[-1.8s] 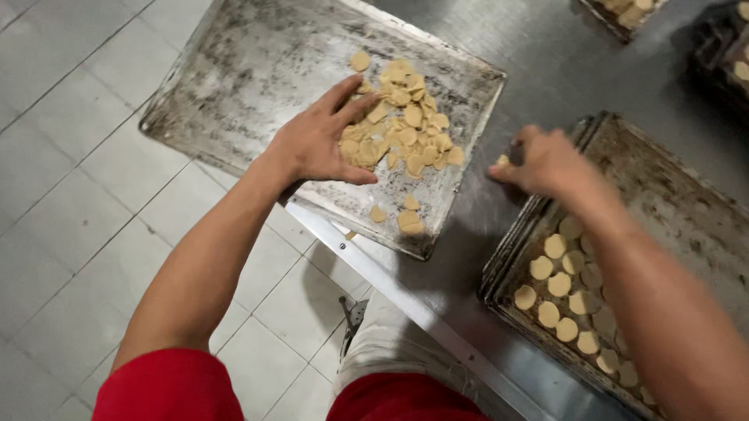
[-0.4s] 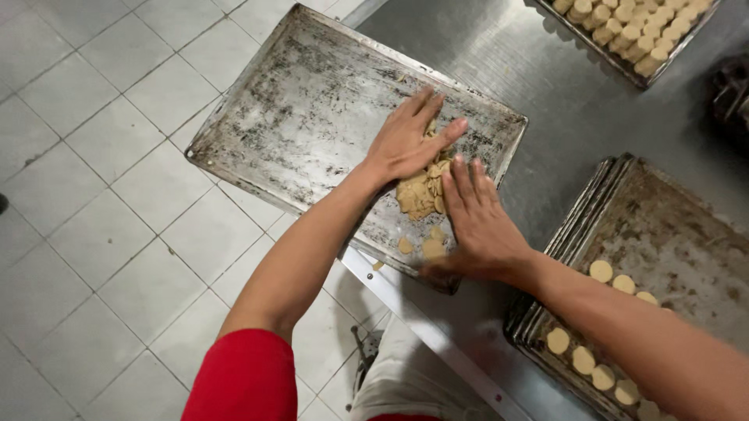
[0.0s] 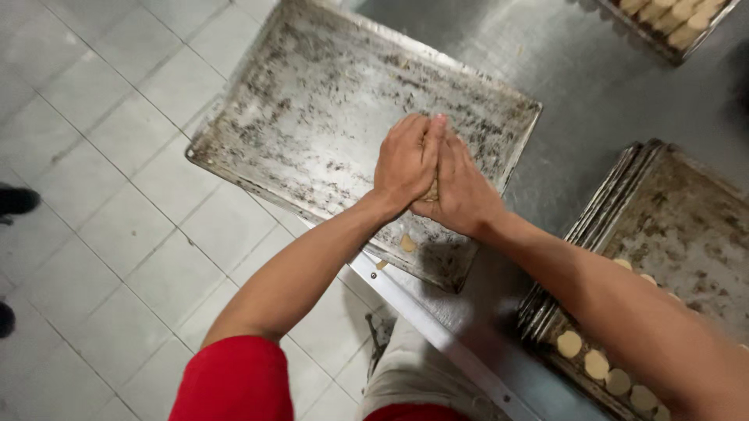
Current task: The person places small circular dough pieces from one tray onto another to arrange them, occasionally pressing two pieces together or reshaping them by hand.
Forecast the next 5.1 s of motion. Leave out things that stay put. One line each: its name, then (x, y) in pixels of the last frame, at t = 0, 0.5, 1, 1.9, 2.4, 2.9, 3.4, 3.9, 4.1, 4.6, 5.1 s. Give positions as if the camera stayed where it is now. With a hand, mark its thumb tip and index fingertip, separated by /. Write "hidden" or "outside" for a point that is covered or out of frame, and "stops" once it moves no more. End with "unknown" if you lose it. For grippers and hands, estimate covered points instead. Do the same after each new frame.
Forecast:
worn silver baking tray: (363, 138) (363, 138) (363, 138) (474, 77) (486, 81) stops
clump of dough scraps: (431, 181) (419, 179) (428, 153) (512, 88) (523, 81) (519, 97) stops
tray packed with stacked dough rounds: (669, 19) (669, 19) (669, 19) (669, 19) (669, 19) outside outside outside outside (312, 223) (300, 259)
left hand: (440, 121)/(434, 137) (439, 116)/(438, 99) (435, 104)/(440, 99) (384, 277)/(387, 266) (488, 107)/(493, 92) outside outside outside outside/(317, 24) (88, 167)/(115, 204) (162, 154)/(173, 189)
right hand: (403, 207)/(436, 120) (390, 201)/(431, 122) (401, 148)/(425, 96) (470, 101)/(520, 39) (500, 101)/(545, 15) (701, 73)/(720, 86) (743, 40)/(700, 79) (727, 87)/(680, 114) (677, 156)/(625, 171) (482, 325)/(445, 322) (427, 399)/(401, 389)

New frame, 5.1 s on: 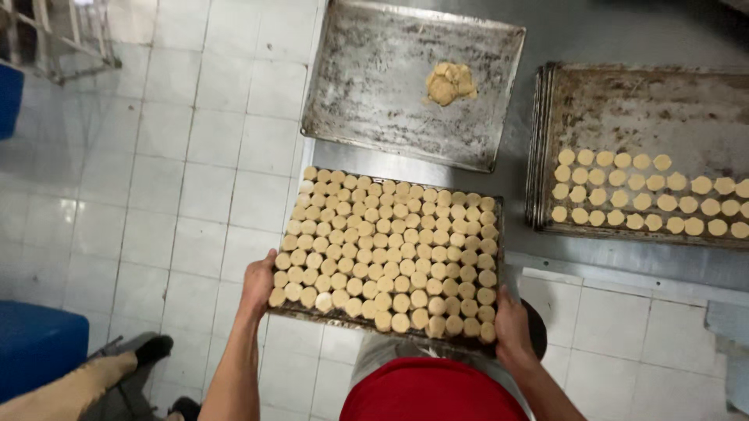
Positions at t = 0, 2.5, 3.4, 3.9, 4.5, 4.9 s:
tray packed with stacked dough rounds: (389, 255) (386, 161) stops
small stack of dough rounds: hidden (499, 78) (655, 142) (673, 139) (694, 146) (714, 149)
left hand: (273, 248)/(287, 263) (511, 95)/(500, 65) (658, 154)/(662, 129) (680, 152)/(680, 133) (695, 158)/(695, 140) (717, 162)/(716, 146)
right hand: (504, 286)/(487, 291) outside (672, 149)/(668, 148) (686, 149)/(684, 150) (708, 156)/(703, 157) (748, 149)/(741, 152)

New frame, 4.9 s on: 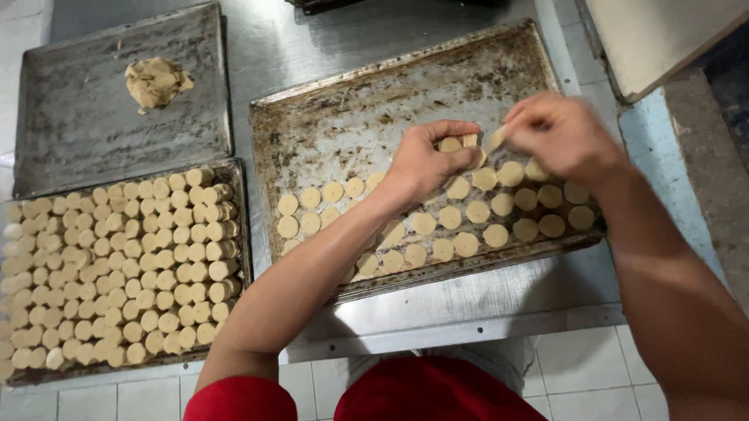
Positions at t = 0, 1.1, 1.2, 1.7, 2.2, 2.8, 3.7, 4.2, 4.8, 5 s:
small stack of dough rounds: (470, 143) (503, 145) (504, 141) (524, 133) (515, 111) (505, 109) (371, 148) (301, 168) (281, 171) (288, 170)
flat dough round: (497, 138) (530, 142) (527, 142) (550, 138) (550, 138) (550, 138) hidden hidden hidden hidden
left hand: (476, 156)/(476, 137) (503, 154)/(491, 137) (505, 151)/(490, 143) (524, 146)/(516, 143) (511, 114)/(512, 115) (494, 110)/(499, 115) (457, 136)/(474, 111) (311, 171)/(301, 138) (287, 180)/(281, 174) (286, 179)/(283, 181)
right hand: (509, 130)/(508, 135) (534, 145)/(548, 141) (528, 144)/(544, 134) (546, 140)/(561, 141) (529, 113)/(534, 112) (514, 109)/(516, 108) (512, 124)/(524, 105) (342, 152)/(354, 148) (285, 172)/(292, 172) (296, 168)/(306, 167)

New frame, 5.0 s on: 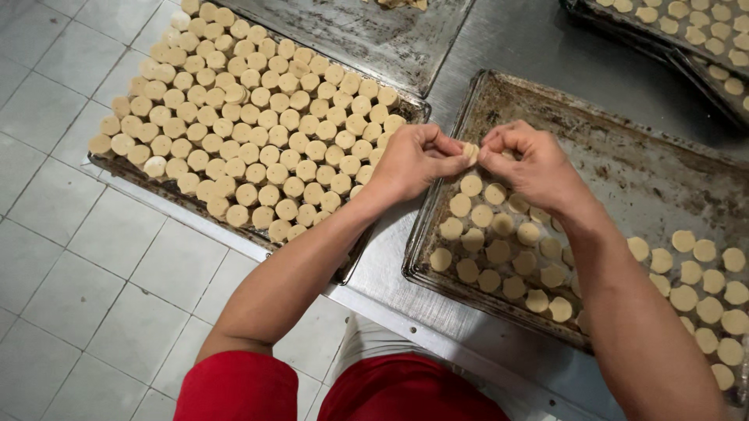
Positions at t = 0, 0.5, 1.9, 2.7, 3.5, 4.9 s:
small stack of dough rounds: (469, 152) (489, 160) hidden hidden hidden hidden
small stack of dough rounds: hidden hidden hidden (464, 97) (579, 194) (469, 126)
left hand: (463, 158)/(455, 157) (482, 171)/(475, 165) (463, 111)/(468, 99) (471, 102)/(469, 84) (583, 210)/(581, 185) (469, 136)/(472, 113)
right hand: (481, 156)/(484, 160) (500, 164)/(502, 165) (568, 188)/(592, 197) (602, 175)/(608, 163) (601, 207)/(593, 210) (488, 137)/(501, 139)

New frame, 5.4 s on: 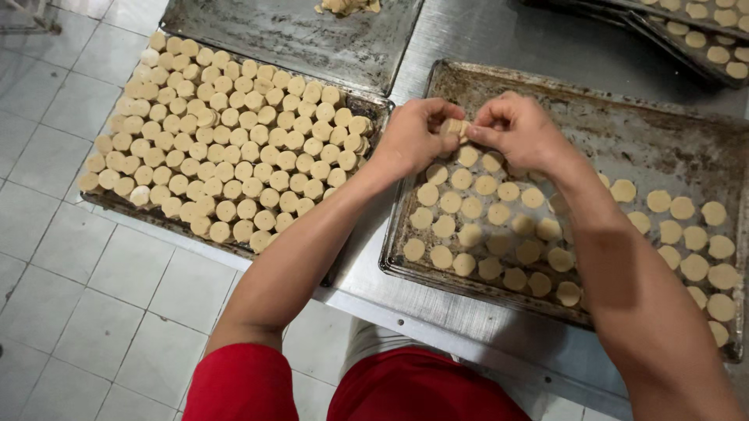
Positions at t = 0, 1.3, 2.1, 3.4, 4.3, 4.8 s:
small stack of dough rounds: (455, 127) (510, 135) (552, 145) hidden hidden hidden
small stack of dough rounds: hidden hidden hidden hidden (420, 94) (446, 98)
left hand: (456, 136)/(458, 117) (511, 144)/(517, 123) (548, 153)/(544, 150) (367, 125)/(365, 126) (433, 108)/(433, 83) (458, 109)/(461, 86)
right hand: (468, 132)/(478, 134) (521, 146)/(523, 145) (564, 156)/(569, 159) (588, 131)/(600, 128) (460, 109)/(469, 115) (484, 115)/(489, 119)

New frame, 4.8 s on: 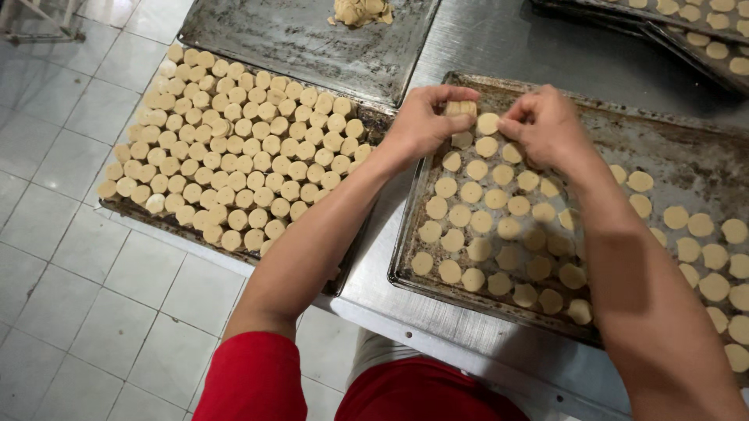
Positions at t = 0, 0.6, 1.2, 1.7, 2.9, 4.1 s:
small stack of dough rounds: (460, 110) (489, 117) (521, 125) (550, 129) (585, 138) (650, 153)
left hand: (472, 121)/(476, 98) (499, 125)/(504, 107) (531, 132)/(533, 118) (558, 145)/(553, 124) (589, 151)/(590, 133) (649, 157)/(641, 138)
right hand: (498, 127)/(504, 131) (513, 136)/(526, 142) (539, 129)/(536, 137) (559, 139)/(560, 142) (605, 152)/(609, 152) (665, 155)/(662, 156)

